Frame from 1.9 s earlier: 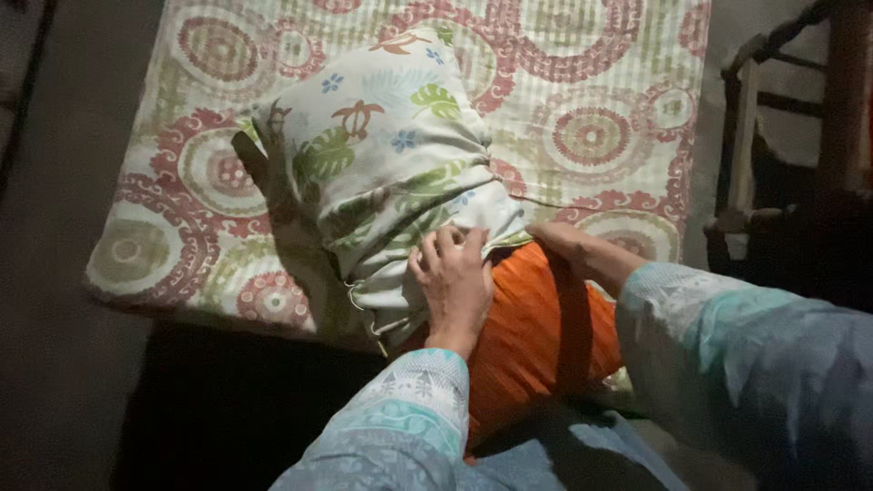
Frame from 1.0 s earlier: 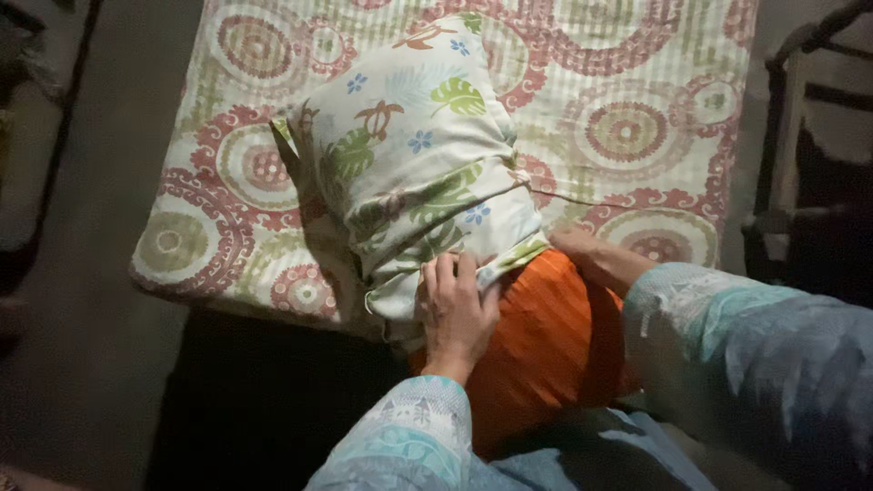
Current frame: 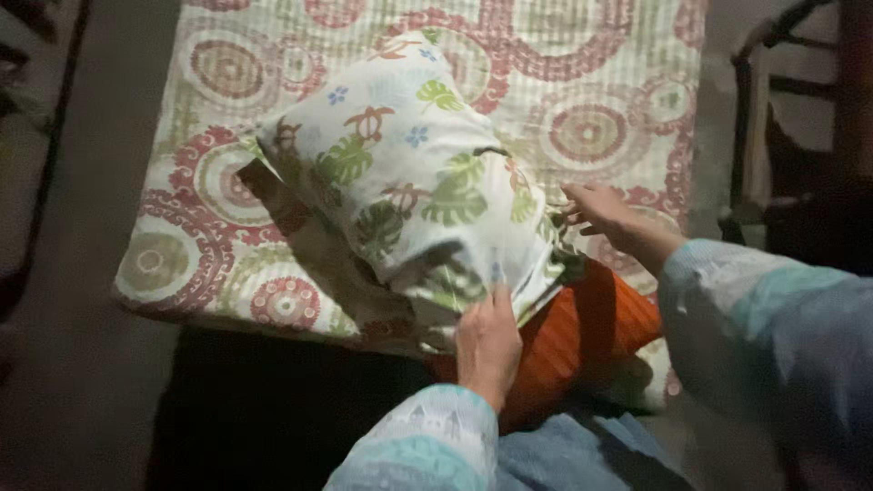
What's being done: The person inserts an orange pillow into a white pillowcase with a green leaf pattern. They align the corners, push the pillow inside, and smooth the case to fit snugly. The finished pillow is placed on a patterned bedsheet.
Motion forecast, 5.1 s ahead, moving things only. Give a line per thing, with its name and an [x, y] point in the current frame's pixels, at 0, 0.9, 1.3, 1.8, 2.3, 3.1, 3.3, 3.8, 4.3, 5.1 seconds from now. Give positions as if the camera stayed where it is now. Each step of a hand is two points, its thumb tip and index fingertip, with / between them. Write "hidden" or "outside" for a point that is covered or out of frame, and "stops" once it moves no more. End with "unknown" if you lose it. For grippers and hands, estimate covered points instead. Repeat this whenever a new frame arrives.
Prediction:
orange pillow: [573, 338] [531, 360] [516, 362] [535, 346] [586, 318] [581, 303] [601, 287] [552, 316] [558, 327] hidden
white leaf-patterned pillowcase: [416, 184] [408, 196] [405, 191] [428, 163] [445, 169] [457, 173] [448, 196] [434, 215] [387, 197] [418, 214]
left hand: [499, 309]/[501, 289] [457, 279]/[448, 275] [381, 301]/[362, 302] [464, 278]/[439, 274] [480, 276]/[470, 271] [518, 319]/[509, 307] [571, 379]/[562, 360] [538, 320]/[516, 312] [542, 270]/[541, 265] [663, 286]/[646, 282]
right hand: [564, 186]/[565, 201] [558, 239]/[567, 228] [554, 263]/[553, 255] [502, 336]/[513, 272] [551, 327]/[577, 344] [605, 294]/[616, 295] [576, 282]/[566, 297] [566, 338]/[565, 350] [582, 295]/[590, 292] [611, 304]/[597, 307]

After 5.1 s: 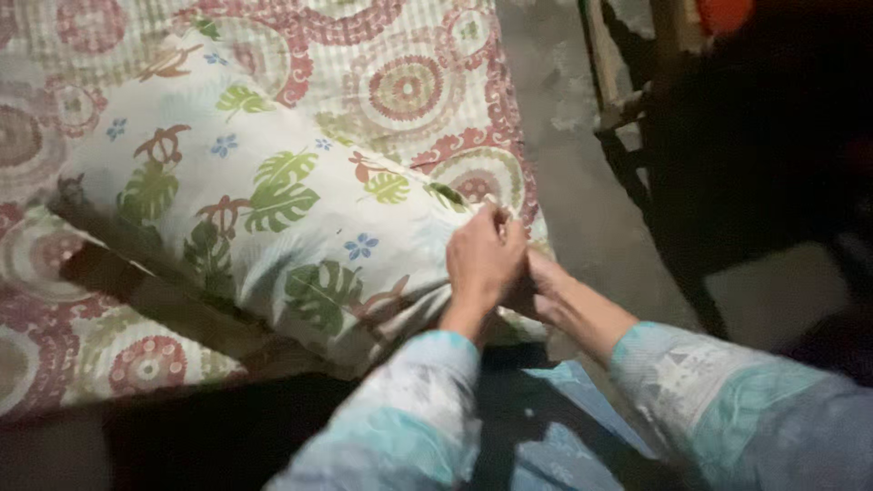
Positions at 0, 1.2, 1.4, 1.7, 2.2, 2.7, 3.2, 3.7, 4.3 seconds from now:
orange pillow: hidden [414, 316] [425, 312] [415, 283] hidden hidden hidden hidden hidden
white leaf-patterned pillowcase: [266, 211] [287, 181] [283, 189] [286, 195] [300, 196] [311, 202] [327, 225] [334, 204] [292, 247]
left hand: [513, 219]/[505, 219] [358, 295]/[356, 297] [383, 265]/[381, 280] [378, 269]/[340, 252] [468, 315]/[463, 314] [343, 261]/[357, 269] [244, 238]/[221, 284] [228, 207]/[236, 250] [155, 295]/[170, 318]
right hand: [491, 249]/[483, 255] [448, 304]/[453, 303] [439, 294]/[438, 303] [430, 259]/[425, 278] [437, 263]/[440, 273] [428, 246]/[435, 236] [353, 173]/[390, 149] [325, 146]/[352, 125] [265, 200]/[290, 179]

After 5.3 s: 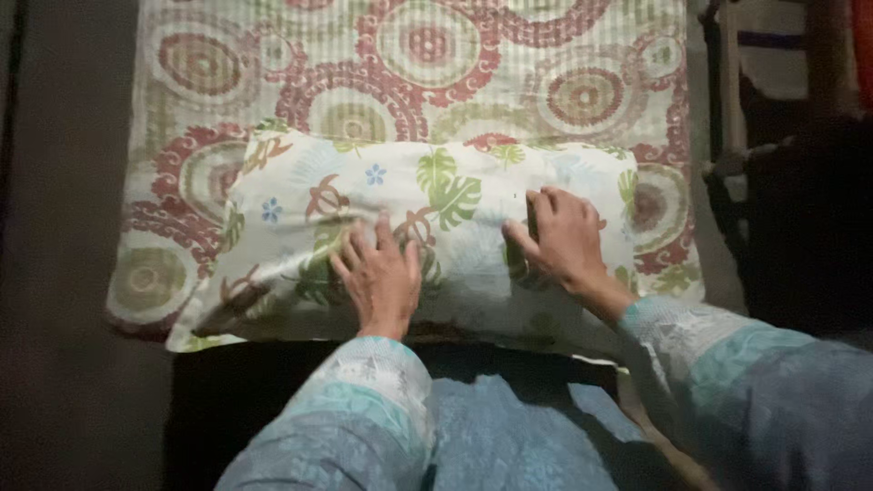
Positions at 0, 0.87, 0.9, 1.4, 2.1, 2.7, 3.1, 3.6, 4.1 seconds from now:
white leaf-patterned pillowcase: [426, 239] [490, 231] [489, 233] [469, 221] [445, 208] [435, 214] [444, 185] [431, 189] [432, 198]
left hand: [411, 240]/[379, 214] [449, 268]/[442, 266] [443, 270]/[438, 267] [382, 145]/[363, 138] [424, 140]/[423, 141] [474, 132]/[457, 139] [541, 125]/[527, 129] [628, 136]/[613, 139] [639, 150]/[614, 133]
right hand: [507, 224]/[530, 191] [445, 198]/[479, 163] [446, 200]/[479, 165] [485, 140]/[507, 129] [461, 148]/[471, 140] [593, 136]/[604, 148] [605, 106]/[586, 127] [592, 198]/[573, 210] [612, 211]/[590, 215]

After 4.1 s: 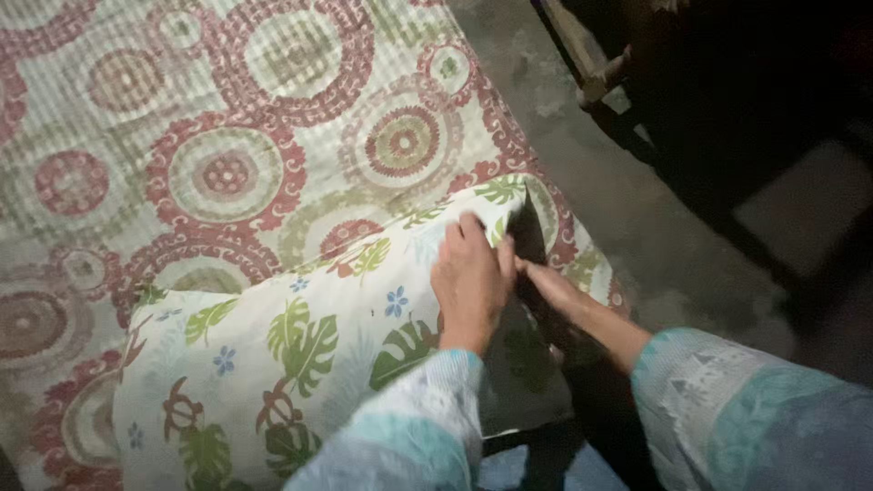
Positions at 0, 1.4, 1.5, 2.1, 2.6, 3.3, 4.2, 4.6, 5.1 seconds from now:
white leaf-patterned pillowcase: [334, 361] [336, 363] [340, 360] [327, 368] [351, 368] [425, 320] [329, 396] [348, 337] [330, 336]
left hand: [509, 239]/[477, 229] [435, 377]/[410, 380] [442, 379]/[410, 391] [523, 371]/[523, 366] [515, 376]/[527, 382] [277, 440]/[305, 436] [75, 490]/[94, 490] [182, 344]/[184, 343] [240, 440]/[252, 452]
right hand: [527, 261]/[511, 262] [553, 289]/[514, 312] [541, 304]/[520, 305] [494, 317]/[488, 346] [544, 347]/[554, 322] [457, 424]/[479, 414] [515, 281]/[501, 287] [411, 283]/[411, 250] [480, 315]/[490, 329]

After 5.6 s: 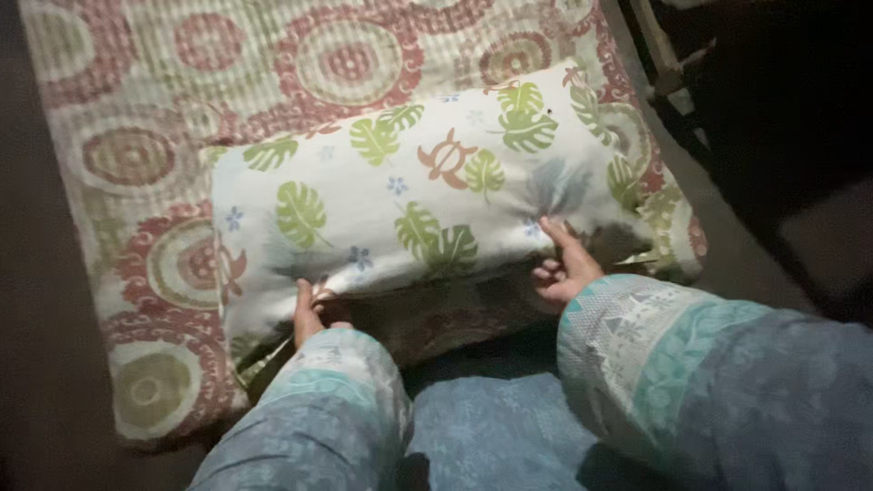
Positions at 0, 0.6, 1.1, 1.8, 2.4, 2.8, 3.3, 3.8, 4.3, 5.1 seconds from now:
white leaf-patterned pillowcase: [416, 198] [429, 269] [419, 269] [425, 268] [418, 258] [414, 253] [402, 244] [411, 249] [430, 258] [440, 262]
left hand: [292, 278]/[306, 289] [311, 366]/[322, 392] [384, 274]/[359, 261] [524, 203]/[498, 175] [585, 182]/[582, 171] [596, 216]/[583, 185] [618, 273]/[627, 259] [578, 222]/[588, 194] [535, 204]/[524, 167] [411, 237]/[377, 206]
right hand: [545, 222]/[552, 225] [562, 302]/[571, 297] [603, 248]/[630, 237] [608, 199]/[587, 209] [602, 160]/[559, 189] [632, 208]/[594, 240] [617, 189]/[587, 234] [610, 274]/[600, 267] [608, 238]/[618, 207] [441, 259]/[445, 216]

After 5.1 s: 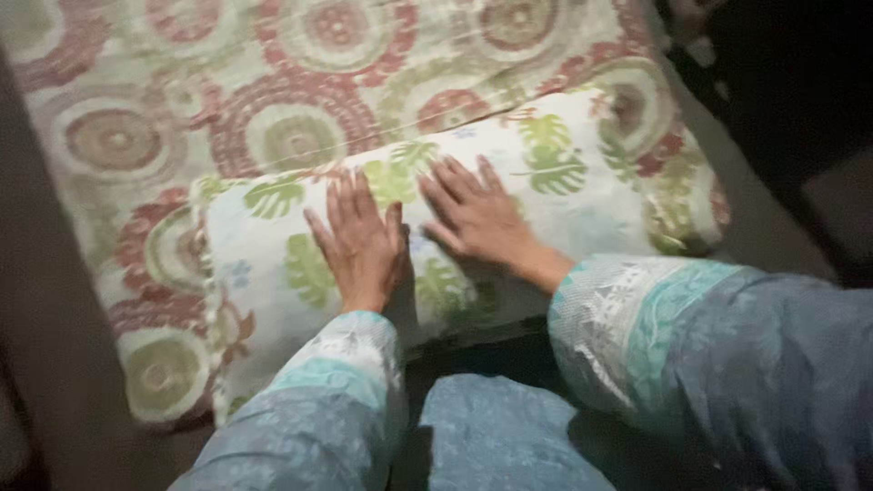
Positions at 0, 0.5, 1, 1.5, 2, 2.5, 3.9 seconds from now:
white leaf-patterned pillowcase: [430, 232] [423, 248] [399, 249] [368, 274] [415, 273] [396, 259] [449, 233]
left hand: [395, 206]/[354, 174] [214, 293]/[200, 302] [215, 314]/[210, 343] [323, 297]/[272, 258] [460, 300]/[418, 252] [478, 264]/[435, 221] [454, 237]/[412, 201]
right hand: [430, 228]/[432, 181] [325, 255]/[326, 202] [303, 284]/[288, 227] [406, 321]/[378, 247] [516, 311]/[509, 240] [554, 249]/[561, 196] [468, 239]/[471, 190]

